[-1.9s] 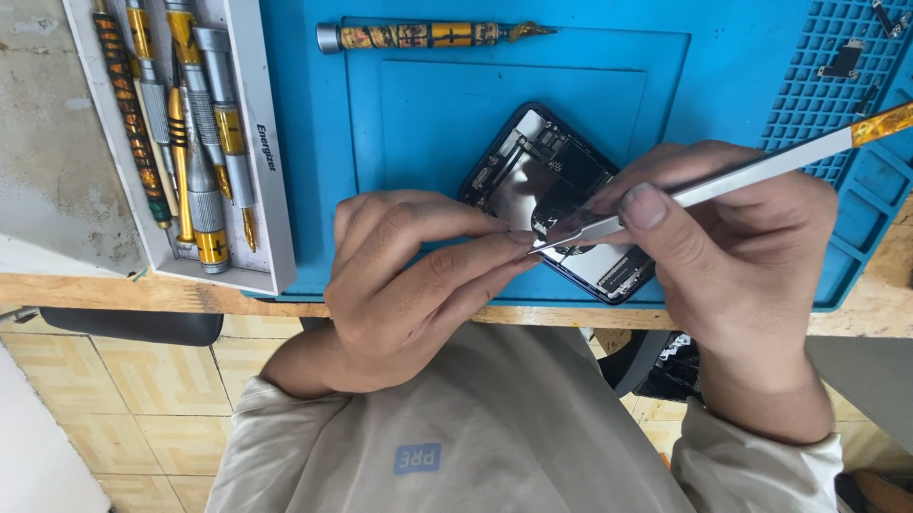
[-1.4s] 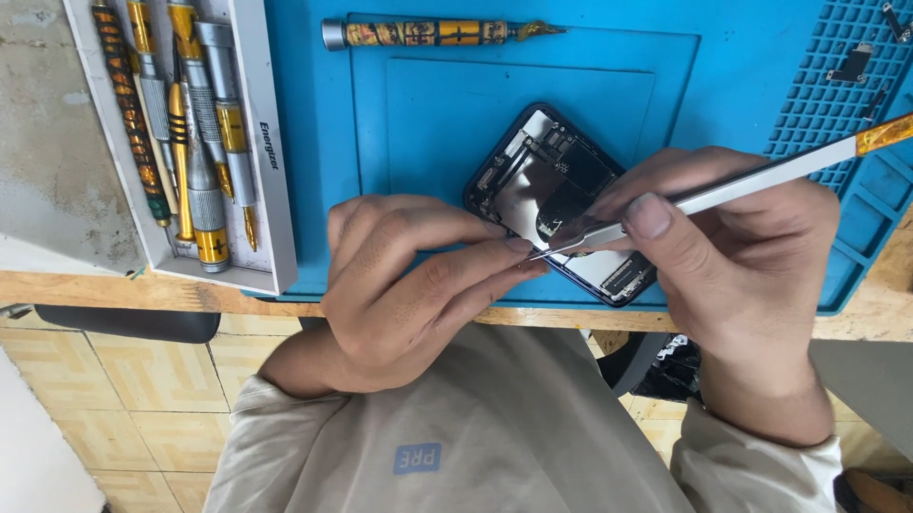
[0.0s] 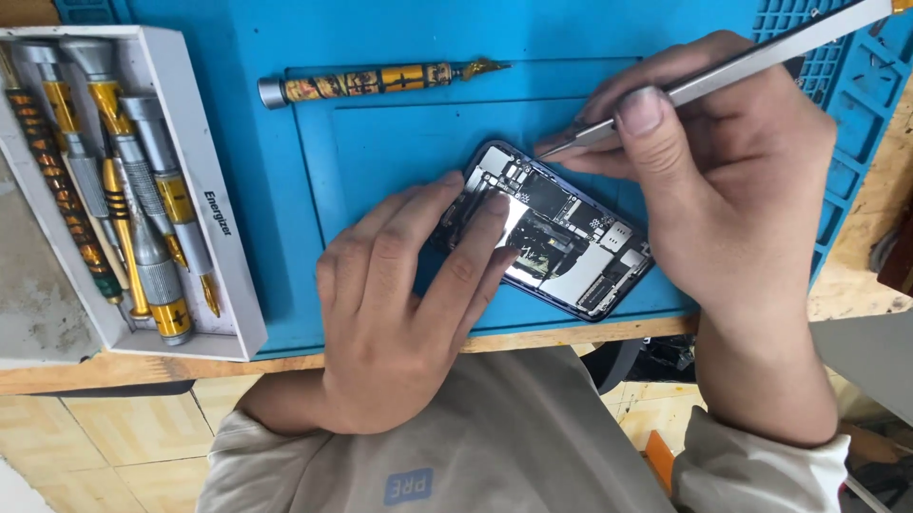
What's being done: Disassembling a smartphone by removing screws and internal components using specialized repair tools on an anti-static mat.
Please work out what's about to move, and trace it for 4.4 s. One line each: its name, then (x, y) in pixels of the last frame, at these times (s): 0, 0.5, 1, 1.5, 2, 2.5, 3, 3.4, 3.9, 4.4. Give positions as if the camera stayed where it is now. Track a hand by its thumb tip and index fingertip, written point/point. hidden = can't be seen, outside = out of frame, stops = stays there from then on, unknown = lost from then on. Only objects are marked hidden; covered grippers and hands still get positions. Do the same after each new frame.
metal tweezers with yellow taped end: (739, 68) (720, 65) (715, 73) (714, 79) (723, 81) (739, 83) (736, 113) (739, 129) (737, 174) (720, 181)
left hand: (513, 242)/(501, 199) (512, 235)/(500, 196) (511, 238)/(500, 200) (507, 236)/(505, 189) (506, 215)/(516, 182) (504, 206)/(522, 174) (502, 204)/(518, 169) (507, 198)/(520, 169) (501, 195)/(515, 164) (501, 195)/(514, 160)
right hand: (624, 100)/(604, 99) (612, 91)/(599, 99) (607, 98)/(596, 101) (611, 97)/(600, 105) (622, 98)/(604, 108) (623, 110)/(612, 107) (621, 122)/(581, 134) (619, 131)/(602, 126) (620, 161)/(605, 141) (607, 163)/(597, 145)

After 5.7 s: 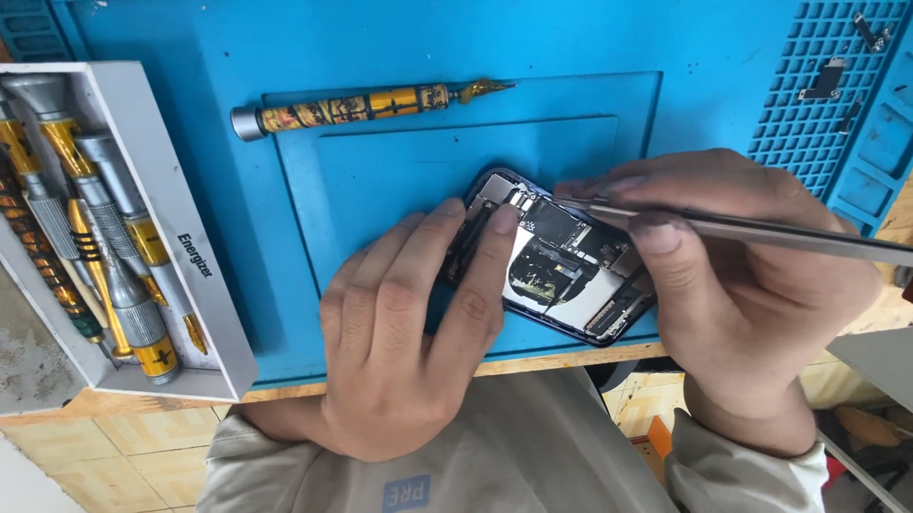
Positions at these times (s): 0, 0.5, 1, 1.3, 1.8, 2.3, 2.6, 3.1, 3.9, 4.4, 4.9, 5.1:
metal tweezers with yellow taped end: (770, 234) (765, 245) (765, 228) (759, 240) (695, 225) (526, 425) (443, 413) (344, 271) stops
left hand: (495, 236)/(508, 214) (497, 241)/(507, 220) (495, 270)/(500, 235) (519, 331)/(481, 289) (502, 474)/(498, 471) outside/(347, 500) outside outside (282, 409)/(294, 462) (295, 411)/(276, 429) (363, 393)/(373, 381) (381, 387)/(390, 370)
right hand: (641, 211)/(620, 189) (621, 222)/(613, 187) (632, 220)/(624, 195) (633, 281)/(607, 253) (609, 455)/(573, 414) outside outside (312, 465)/(347, 453) (40, 466)/outside outside (152, 192)/(143, 228) (202, 179)/(173, 181)

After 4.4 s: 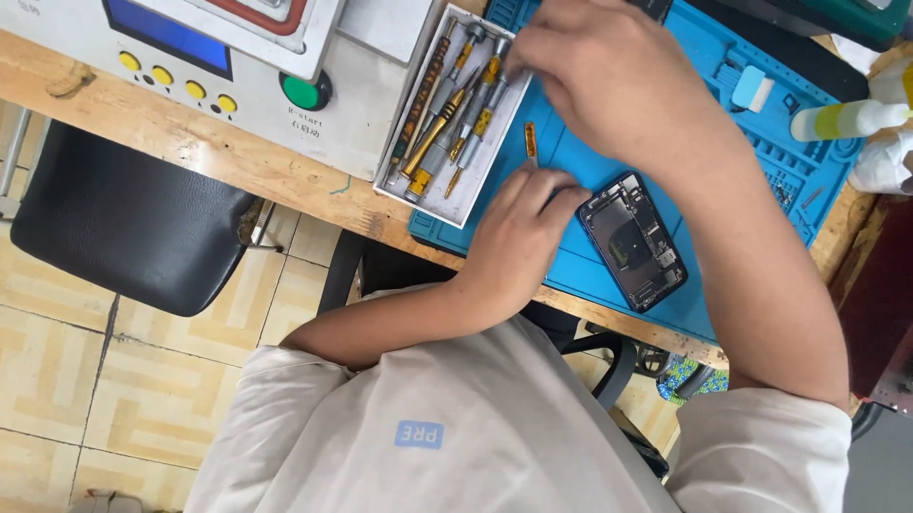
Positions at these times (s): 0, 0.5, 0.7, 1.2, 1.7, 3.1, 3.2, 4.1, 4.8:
silver screwdriver with yellow tape band: (482, 123) (482, 123) (482, 123) (483, 151) (751, 159) (814, 278) (809, 275) (816, 267) (822, 236)
left hand: (557, 211)/(586, 191) (612, 202)/(625, 193) (619, 203)/(632, 193) (623, 190)/(636, 182) (597, 188)/(603, 182) (630, 160)/(636, 143) (626, 158)/(633, 143) (603, 144)/(664, 87) (655, 195)/(663, 169)
right hand: (552, 67)/(524, 69) (523, 100)/(516, 110) (502, 115)/(502, 107) (496, 146)/(497, 114) (745, 187)/(747, 173) (771, 277)/(882, 308) (767, 278)/(874, 309) (777, 271)/(874, 290) (757, 246)/(884, 256)

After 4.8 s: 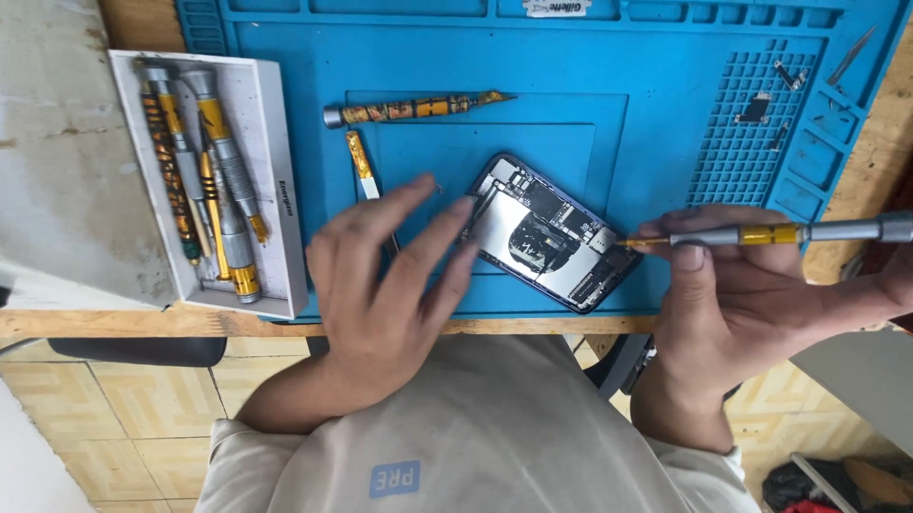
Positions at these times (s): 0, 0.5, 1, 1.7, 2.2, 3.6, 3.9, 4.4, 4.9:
silver screwdriver with yellow tape band: (770, 234) (656, 182) (632, 185) (569, 219) (584, 207) (587, 193) (606, 180) (679, 160) (649, 168)
left hand: (475, 236)/(463, 203) (515, 263)/(464, 238) (510, 261)/(458, 242) (394, 230)/(397, 220) (419, 245)/(410, 220) (397, 248)/(412, 221) (399, 246)/(411, 224) (454, 263)/(444, 244) (513, 246)/(502, 221)
right hand: (696, 228)/(902, 251) (581, 158)/(660, 155) (547, 158)/(627, 147) (512, 205)/(558, 231) (533, 232)/(597, 260) (521, 247)/(592, 261) (542, 217)/(634, 246) (592, 200)/(800, 202) (582, 221)/(768, 213)

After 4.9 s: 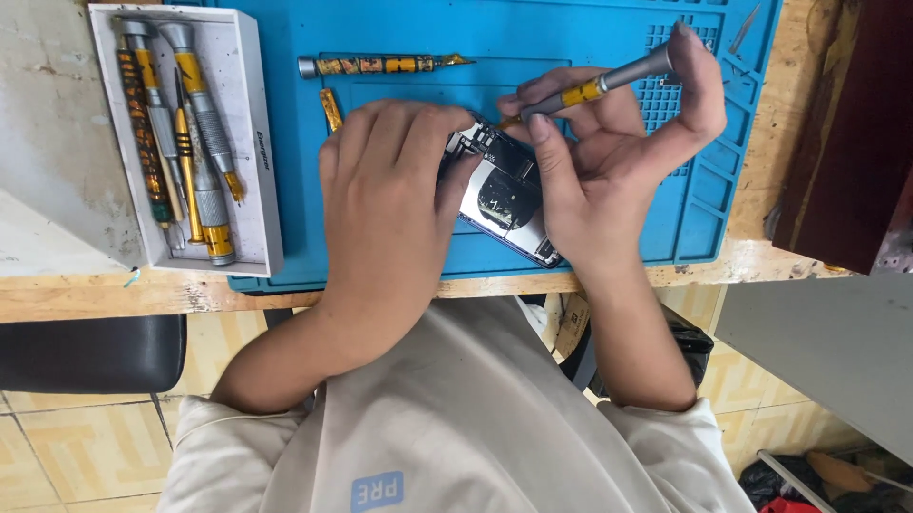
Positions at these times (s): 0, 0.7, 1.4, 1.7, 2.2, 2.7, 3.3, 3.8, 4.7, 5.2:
metal tweezers with yellow taped end: (347, 162) (347, 162) (347, 162) (347, 162) (357, 190) (275, 185) (580, 242) (522, 221) (507, 237) (618, 205)
silver screwdriver with yellow tape band: (586, 91) (641, 98) (689, 96) (690, 92) (606, 167) (337, 212) (359, 205) stops
left hand: (476, 159)/(465, 129) (485, 129)/(494, 130) (517, 120)/(516, 122) (531, 58)/(533, 70) (411, 201)/(371, 197) (292, 291)/(209, 303) (388, 247)/(360, 224) (351, 156)/(357, 127) (357, 156)/(363, 125) (416, 140)/(422, 119)
right hand: (533, 116)/(669, 49) (600, 117)/(800, 69) (700, 112)/(857, 74) (698, 120)/(858, 76) (583, 217)/(742, 112) (354, 284)/(324, 233) (491, 236)/(489, 210) (406, 148)/(411, 139) (405, 163)/(406, 154) (524, 130)/(531, 130)

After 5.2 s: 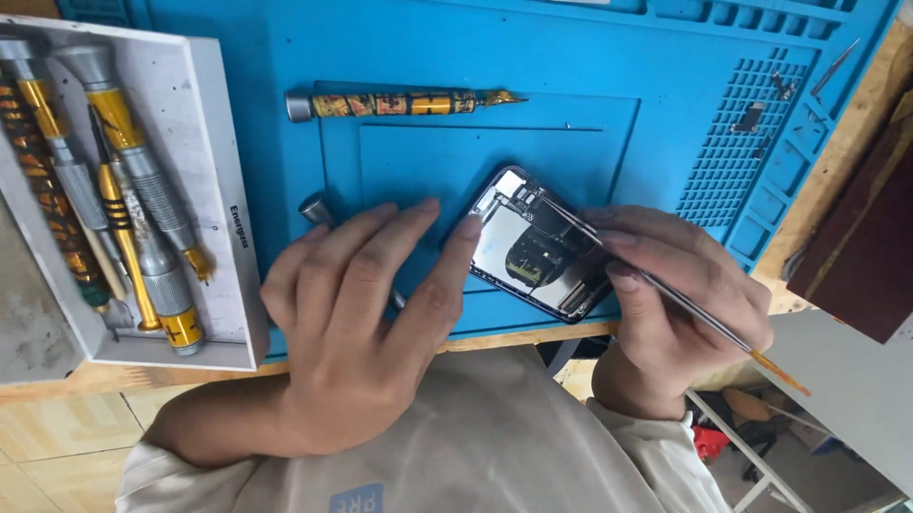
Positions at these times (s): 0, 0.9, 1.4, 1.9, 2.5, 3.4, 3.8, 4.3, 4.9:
metal tweezers with yellow taped end: (678, 296) (666, 276) (669, 277) (681, 275) (672, 275) (669, 281) stops
left hand: (462, 246)/(475, 227) (512, 198)/(531, 177) (512, 201)/(531, 178) (514, 205)/(536, 180) (514, 203)/(535, 175) (517, 201)/(540, 174) (517, 200)/(538, 173) (514, 202)/(537, 175) (521, 192)/(543, 176)
right hand: (614, 260)/(613, 243) (615, 239)/(608, 216) (614, 238)/(609, 215) (626, 230)/(615, 213) (619, 233)/(612, 213) (617, 239)/(611, 217) (616, 240)/(610, 218) (616, 240)/(613, 216) (624, 242)/(616, 215)

